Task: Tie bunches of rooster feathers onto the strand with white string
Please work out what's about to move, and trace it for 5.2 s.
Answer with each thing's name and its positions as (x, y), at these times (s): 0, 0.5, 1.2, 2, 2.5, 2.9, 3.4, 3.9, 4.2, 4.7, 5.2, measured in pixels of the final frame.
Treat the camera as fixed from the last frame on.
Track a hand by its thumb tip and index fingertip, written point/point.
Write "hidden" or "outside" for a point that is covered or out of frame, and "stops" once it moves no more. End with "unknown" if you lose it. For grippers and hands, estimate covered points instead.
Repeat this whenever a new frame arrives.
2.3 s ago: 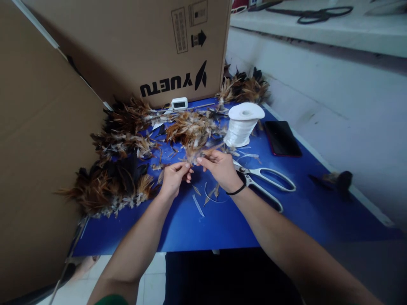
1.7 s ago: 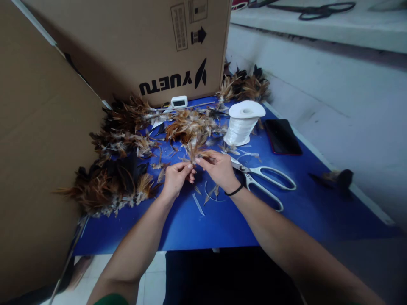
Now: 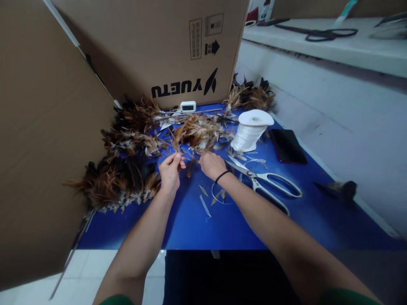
small bunch of brown feathers: (176, 146) (187, 149) (199, 155) (205, 157) (205, 157) (200, 153) (175, 144) (177, 146) (182, 147) (190, 152) (195, 155)
single brown feather: (196, 159) (205, 154) (207, 161) hidden hidden hidden hidden hidden hidden hidden hidden
single brown feather: hidden hidden hidden hidden hidden hidden (191, 172) (189, 176) (197, 162) (200, 160) (201, 161)
left hand: (182, 153)/(182, 155) (191, 158)/(191, 159) (199, 164)/(199, 167) (199, 167)/(202, 167) (199, 167)/(203, 166) (198, 162)/(199, 165) (181, 153)/(181, 155) (183, 154)/(183, 157) (188, 157)/(188, 159) (196, 163)/(195, 165) (198, 164)/(199, 167)
right hand: (202, 162)/(200, 161) (211, 160)/(209, 156) (207, 160)/(208, 161) (205, 163)/(204, 164) (205, 164)/(203, 164) (207, 160)/(208, 164) (203, 173)/(203, 174) (191, 173)/(192, 172) (201, 163)/(198, 165) (205, 160)/(200, 160) (206, 160)/(201, 162)

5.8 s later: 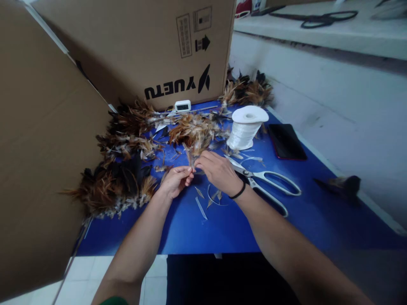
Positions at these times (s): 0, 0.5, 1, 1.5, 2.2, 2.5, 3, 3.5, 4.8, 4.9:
small bunch of brown feathers: (190, 158) (194, 157) (191, 156) (164, 145) (155, 145) (162, 146) (173, 148) (189, 154) (195, 157) (195, 157)
single brown feather: hidden hidden (201, 172) (201, 172) (201, 172) (201, 172) (191, 167) (195, 163) hidden hidden
left hand: (194, 169)/(194, 172) (196, 170)/(196, 172) (194, 169)/(194, 170) (171, 155)/(171, 156) (164, 154)/(164, 154) (170, 155)/(170, 156) (178, 158)/(178, 159) (190, 165)/(190, 168) (196, 169)/(194, 173) (195, 169)/(195, 173)
right hand: (199, 165)/(196, 168) (198, 165)/(197, 168) (207, 155)/(203, 150) (202, 163)/(198, 163) (190, 166)/(189, 168) (204, 168)/(202, 168) (199, 167)/(197, 170) (202, 161)/(199, 163) (199, 167)/(197, 168) (199, 167)/(197, 168)

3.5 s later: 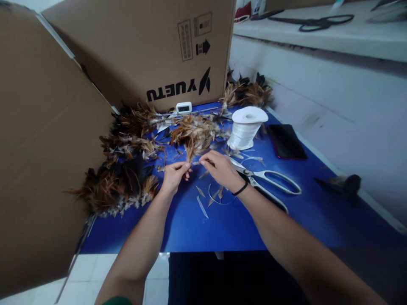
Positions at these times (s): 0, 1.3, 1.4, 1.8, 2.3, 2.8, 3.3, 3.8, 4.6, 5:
small bunch of brown feathers: (190, 153) (196, 157) (196, 157) (195, 155) (172, 146) (171, 146) (180, 149) (174, 148) stops
left hand: (192, 164)/(192, 168) (197, 168)/(196, 172) (197, 169)/(196, 172) (194, 166)/(194, 168) (178, 157)/(179, 158) (177, 156)/(178, 158) (184, 160)/(185, 161) (180, 158)/(181, 159) stops
right hand: (203, 161)/(200, 163) (200, 166)/(199, 168) (201, 166)/(198, 168) (210, 156)/(205, 156) (212, 157)/(209, 157) (206, 154)/(203, 155) (207, 160)/(208, 162) (201, 155)/(206, 152) (207, 155)/(202, 156) (201, 156)/(200, 157)

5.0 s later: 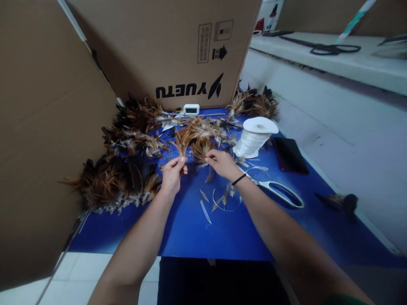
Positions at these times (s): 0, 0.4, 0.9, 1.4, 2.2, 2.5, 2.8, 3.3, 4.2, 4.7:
small bunch of brown feathers: (181, 147) (190, 152) (186, 149) (189, 151) (191, 153) (197, 155) (199, 156) (200, 157) (196, 153) (201, 154)
gray-brown feather: hidden hidden (195, 165) (198, 167) (201, 164) (203, 162) hidden hidden (206, 157) hidden
left hand: (187, 158)/(187, 159) (195, 162)/(194, 163) (191, 160)/(190, 160) (194, 161)/(193, 161) (196, 163)/(195, 164) (200, 165)/(199, 168) (202, 167)/(201, 170) (202, 166)/(201, 169) (199, 165)/(198, 166) (201, 167)/(201, 169)
right hand: (206, 160)/(205, 160) (203, 161)/(203, 163) (212, 157)/(208, 153) (200, 169)/(199, 169) (203, 161)/(204, 162) (203, 161)/(205, 163) (203, 163)/(204, 164) (202, 164)/(203, 165) (209, 157)/(209, 153) (204, 161)/(206, 162)

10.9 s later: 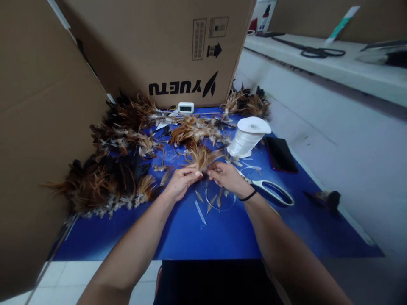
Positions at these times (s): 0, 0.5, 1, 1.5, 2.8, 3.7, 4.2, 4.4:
small bunch of brown feathers: (201, 160) (199, 159) (199, 158) (201, 159) (203, 161) (201, 157) (188, 151) (184, 149)
left hand: (202, 174)/(202, 173) (200, 172)/(201, 173) (200, 174)/(200, 177) (202, 175)/(202, 178) (203, 176)/(203, 179) (201, 170)/(202, 172) (191, 162)/(191, 163) (188, 161)/(188, 161)
right hand: (207, 172)/(208, 173) (212, 170)/(210, 170) (213, 166)/(206, 167) (211, 168)/(206, 170) (207, 173)/(205, 175) (210, 168)/(211, 164) (219, 172)/(217, 172) (220, 176)/(218, 177)

